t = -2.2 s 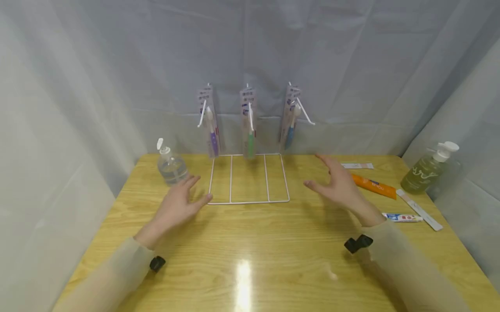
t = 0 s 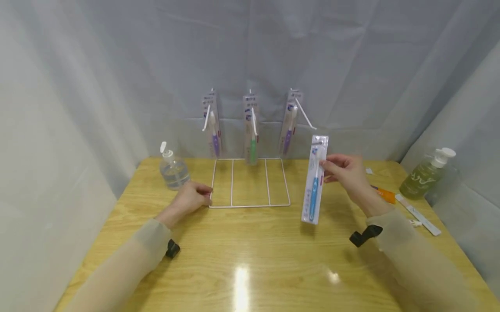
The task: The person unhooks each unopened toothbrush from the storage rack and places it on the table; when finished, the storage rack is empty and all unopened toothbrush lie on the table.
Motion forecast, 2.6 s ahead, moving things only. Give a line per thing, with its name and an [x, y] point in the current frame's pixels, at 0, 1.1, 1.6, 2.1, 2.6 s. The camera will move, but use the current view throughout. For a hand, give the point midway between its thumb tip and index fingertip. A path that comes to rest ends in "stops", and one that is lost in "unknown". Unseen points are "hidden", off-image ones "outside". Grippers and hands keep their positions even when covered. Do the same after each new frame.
packaged blue toothbrush: [315, 179] [329, 249] stops
right hand: [310, 163] [317, 223] [321, 223] [300, 148] [287, 121]

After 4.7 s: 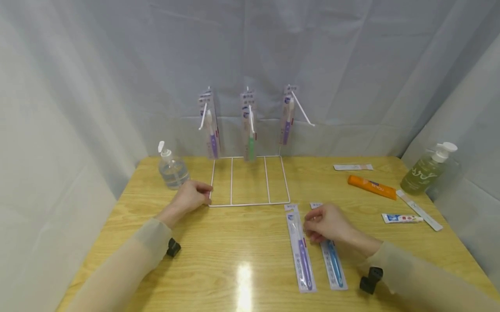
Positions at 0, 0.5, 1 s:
right hand: [295, 221] [295, 164] [287, 118]

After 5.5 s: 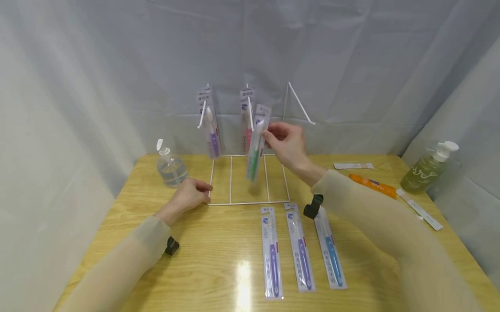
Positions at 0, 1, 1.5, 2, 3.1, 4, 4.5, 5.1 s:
packaged green toothbrush: [258, 144] [246, 255] stops
packaged pink toothbrush: [247, 121] [247, 121] [247, 121] [247, 121] [259, 125] [219, 246] [221, 256] [220, 256]
left hand: [206, 193] [207, 193] [207, 193] [228, 156] [250, 127] [217, 227] [216, 236] [233, 157]
right hand: [256, 135] [246, 224] [269, 182] [279, 184] stops

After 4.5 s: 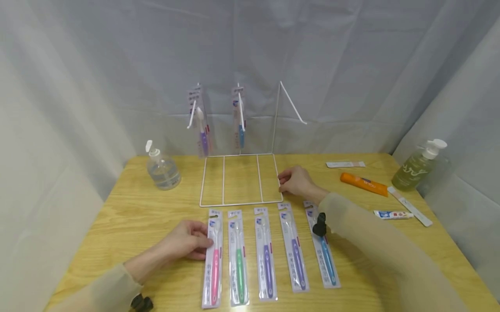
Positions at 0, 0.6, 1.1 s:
left hand: [208, 238] [225, 158] [231, 120]

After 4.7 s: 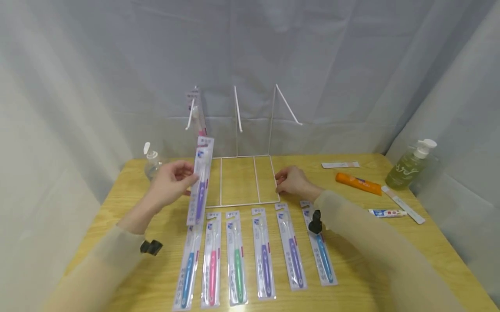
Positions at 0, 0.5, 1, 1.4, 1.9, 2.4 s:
packaged purple toothbrush: [200, 181] [165, 251] [165, 260] stops
left hand: [194, 174] [163, 236] [163, 244] [165, 215] [195, 134] [196, 129]

